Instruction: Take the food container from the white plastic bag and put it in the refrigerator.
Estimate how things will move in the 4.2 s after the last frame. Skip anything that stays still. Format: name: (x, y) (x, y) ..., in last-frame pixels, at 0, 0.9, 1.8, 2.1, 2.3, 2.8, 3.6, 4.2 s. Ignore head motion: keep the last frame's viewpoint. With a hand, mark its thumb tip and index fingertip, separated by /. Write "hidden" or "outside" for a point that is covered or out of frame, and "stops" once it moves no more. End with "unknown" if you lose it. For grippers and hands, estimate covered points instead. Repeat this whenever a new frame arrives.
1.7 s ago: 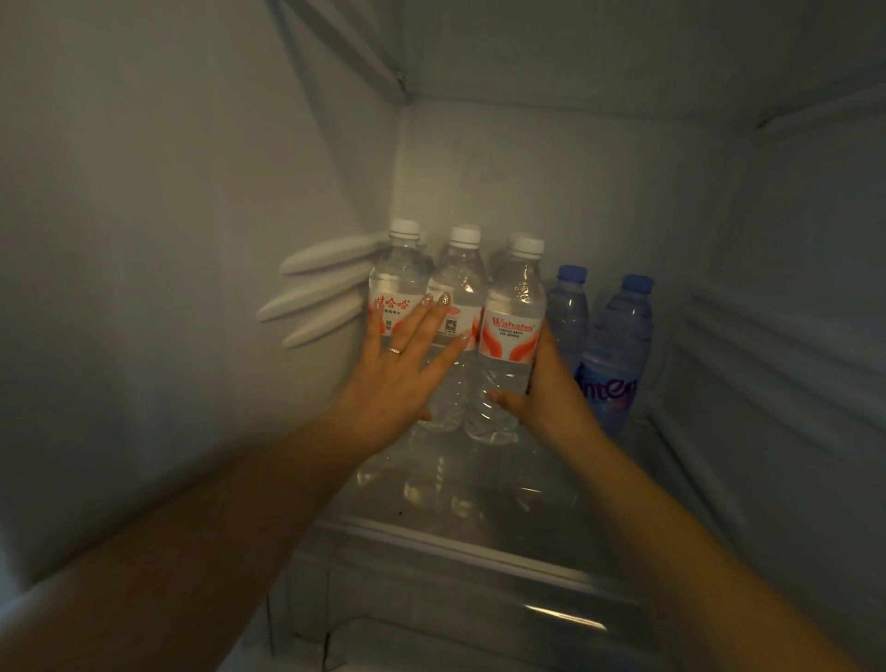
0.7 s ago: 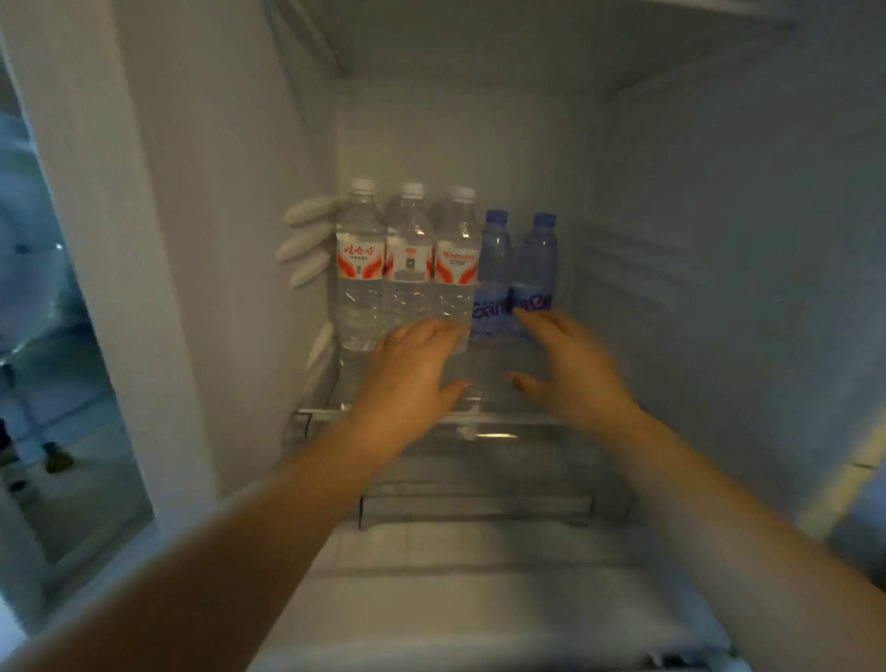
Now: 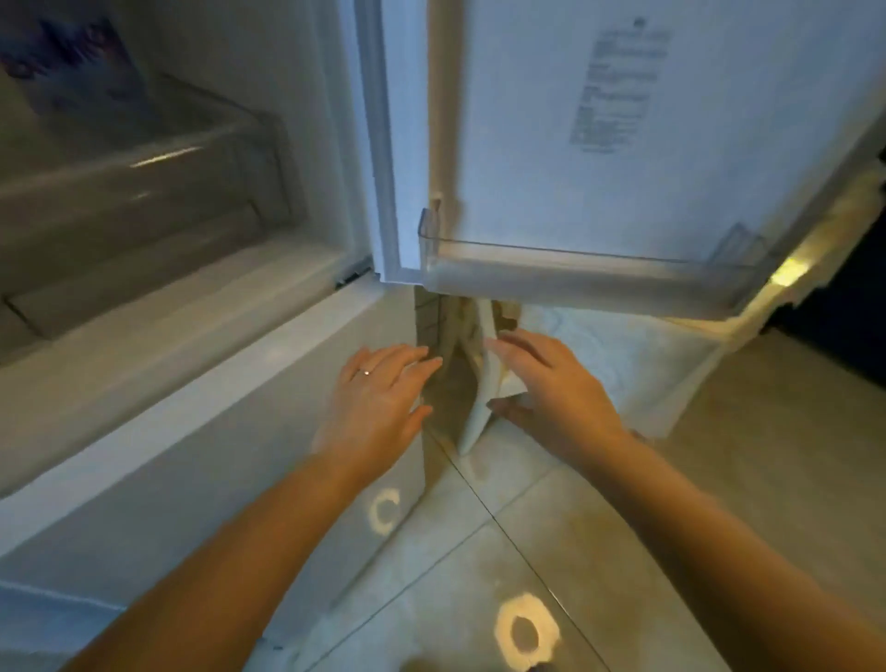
white plastic bag: hidden (750, 181) (750, 181) (750, 181) (750, 181) (758, 172) (766, 163) (764, 172)
left hand: (422, 414)/(430, 362) (856, 463)/(869, 423) (850, 242)/(846, 219) (838, 202)/(828, 181) (821, 177)/(812, 157) (802, 143)/(788, 118) (813, 151)/(784, 160) (799, 155)/(785, 146)
right hand: (489, 401)/(485, 335) outside outside (885, 192)/(874, 171) (856, 167)/(847, 145) (799, 148)/(781, 130) (806, 148)/(799, 147) (799, 156)/(787, 147)

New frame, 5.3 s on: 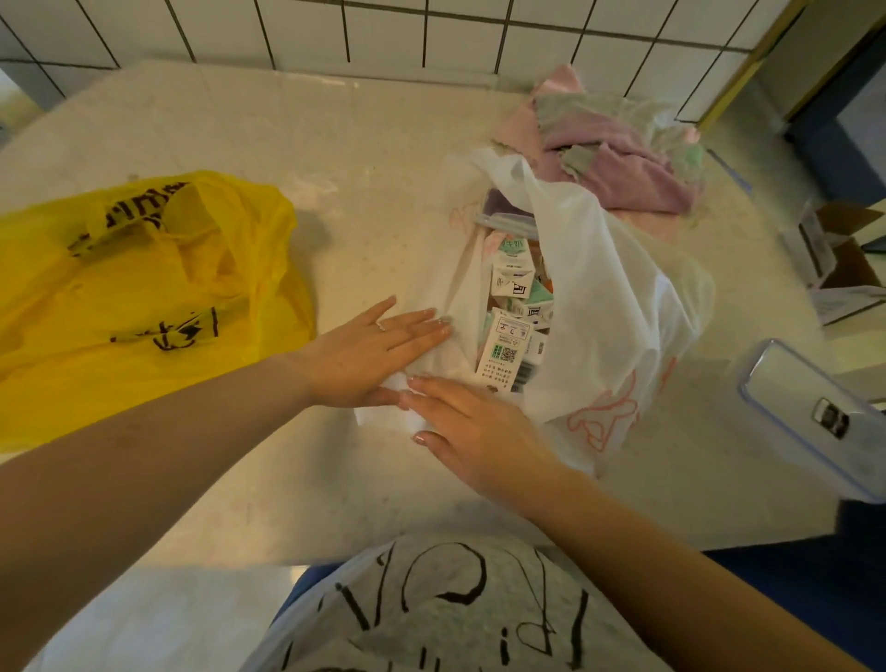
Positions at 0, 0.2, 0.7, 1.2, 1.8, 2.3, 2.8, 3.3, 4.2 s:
white plastic bag: (554, 319) (530, 340) (563, 354) (555, 335) (541, 337) (540, 347) stops
clear food container with dark food: (507, 215) (507, 215) (507, 215) (507, 215) (507, 215) (507, 215) (498, 219) (499, 205) (375, 199)
left hand: (413, 400)/(446, 325) (419, 325)/(417, 251) (623, 291)/(568, 231) (666, 325)/(659, 277) (707, 379)/(674, 308) (581, 214)/(540, 132) (518, 244)/(499, 177) (524, 206)/(497, 138) (480, 181)/(208, 153)
right hand: (418, 433)/(407, 394) (539, 302)/(515, 269) (588, 275)/(572, 261) (646, 255)/(603, 211) (661, 284)/(625, 252) (588, 182)/(567, 135) (532, 242)/(503, 180) (525, 217)/(514, 137) (533, 153)/outside

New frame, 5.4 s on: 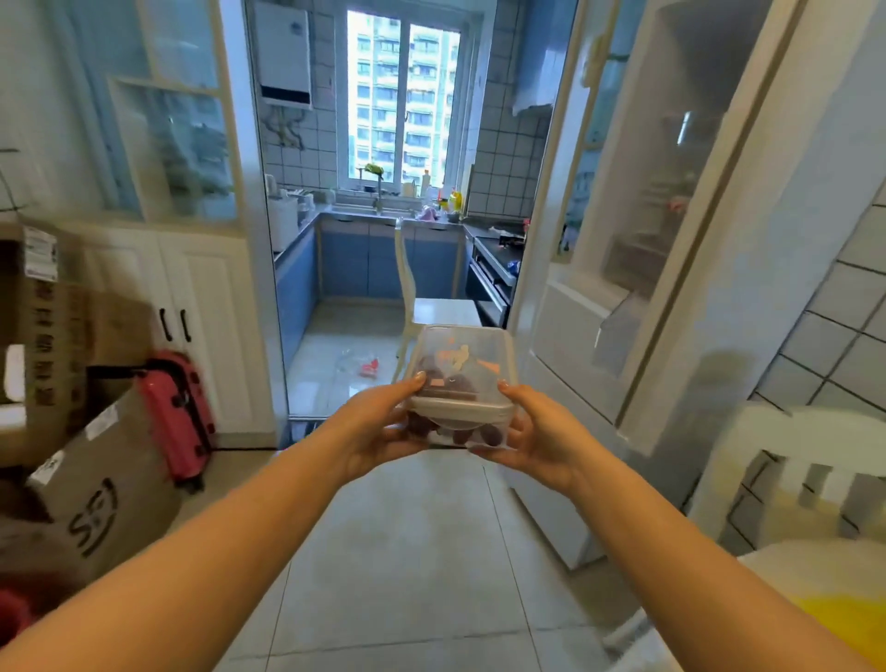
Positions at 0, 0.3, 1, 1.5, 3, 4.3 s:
clear food container with dark food: (461, 384) (450, 263) (528, 116) (611, 99) (683, 99) (670, 113)
left hand: (428, 376)/(426, 391) (426, 252)/(425, 262) (519, 137)/(523, 119) (609, 117)/(613, 98) (698, 135)/(693, 99) (645, 227)/(663, 195)
right hand: (494, 391)/(488, 388) (471, 264)/(466, 267) (528, 135)/(548, 113) (620, 117)/(638, 93) (701, 140)/(721, 105) (667, 216)/(684, 185)

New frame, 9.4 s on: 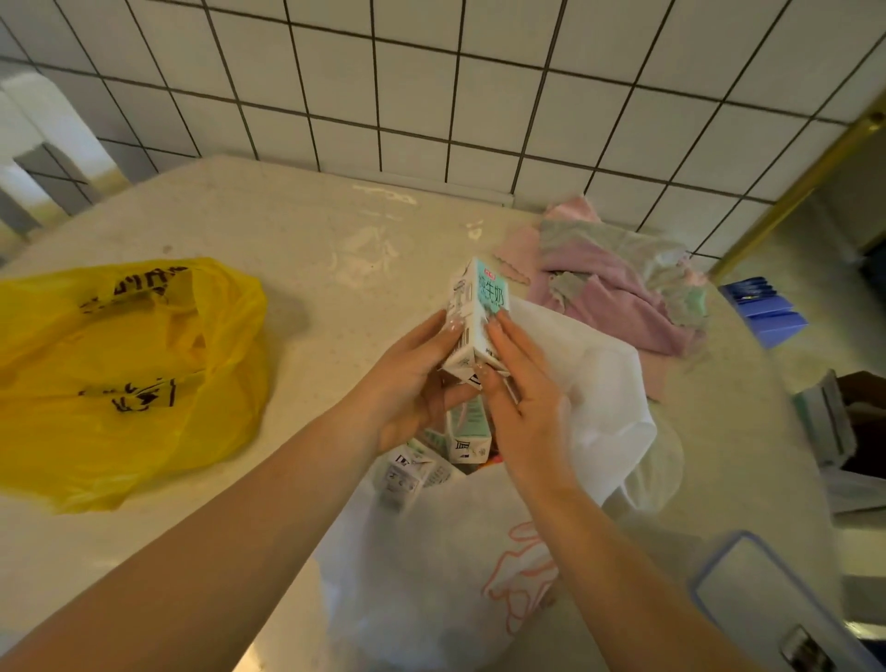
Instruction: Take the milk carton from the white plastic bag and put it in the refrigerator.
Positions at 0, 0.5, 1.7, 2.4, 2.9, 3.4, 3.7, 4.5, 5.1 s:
small white milk carton with green print: (475, 321) (350, 341) (103, 418) hidden hidden hidden hidden outside outside
small white milk carton with red logo: hidden hidden (248, 365) hidden hidden hidden hidden outside outside
left hand: (467, 325)/(482, 311) (370, 370)/(337, 314) (129, 448)/(66, 371) unknown
right hand: (481, 366)/(491, 316) (445, 394)/(460, 353) (286, 377)/(262, 291) unknown

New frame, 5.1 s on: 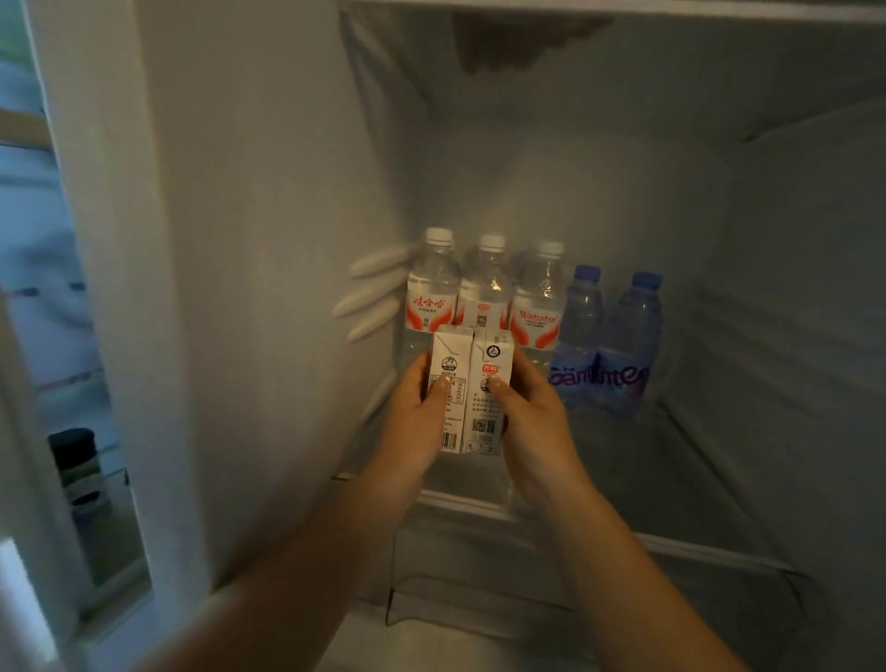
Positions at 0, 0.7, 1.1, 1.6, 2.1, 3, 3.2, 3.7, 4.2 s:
small white milk carton with green print: (448, 391) (448, 407) (441, 398) (405, 374) (400, 371) (379, 400) (379, 400) hidden hidden
small white milk carton with red logo: (489, 392) (489, 408) (478, 402) (440, 376) (433, 373) (414, 407) (414, 407) hidden hidden
left hand: (445, 371)/(453, 350) (443, 419)/(421, 365) (442, 412)/(435, 359) (413, 392)/(397, 343) (419, 387)/(377, 346) outside/(456, 580) outside unknown
right hand: (491, 378)/(491, 340) (486, 423)/(509, 361) (476, 413)/(492, 363) (434, 389)/(452, 347) (424, 385)/(445, 345) outside/(572, 593) outside unknown

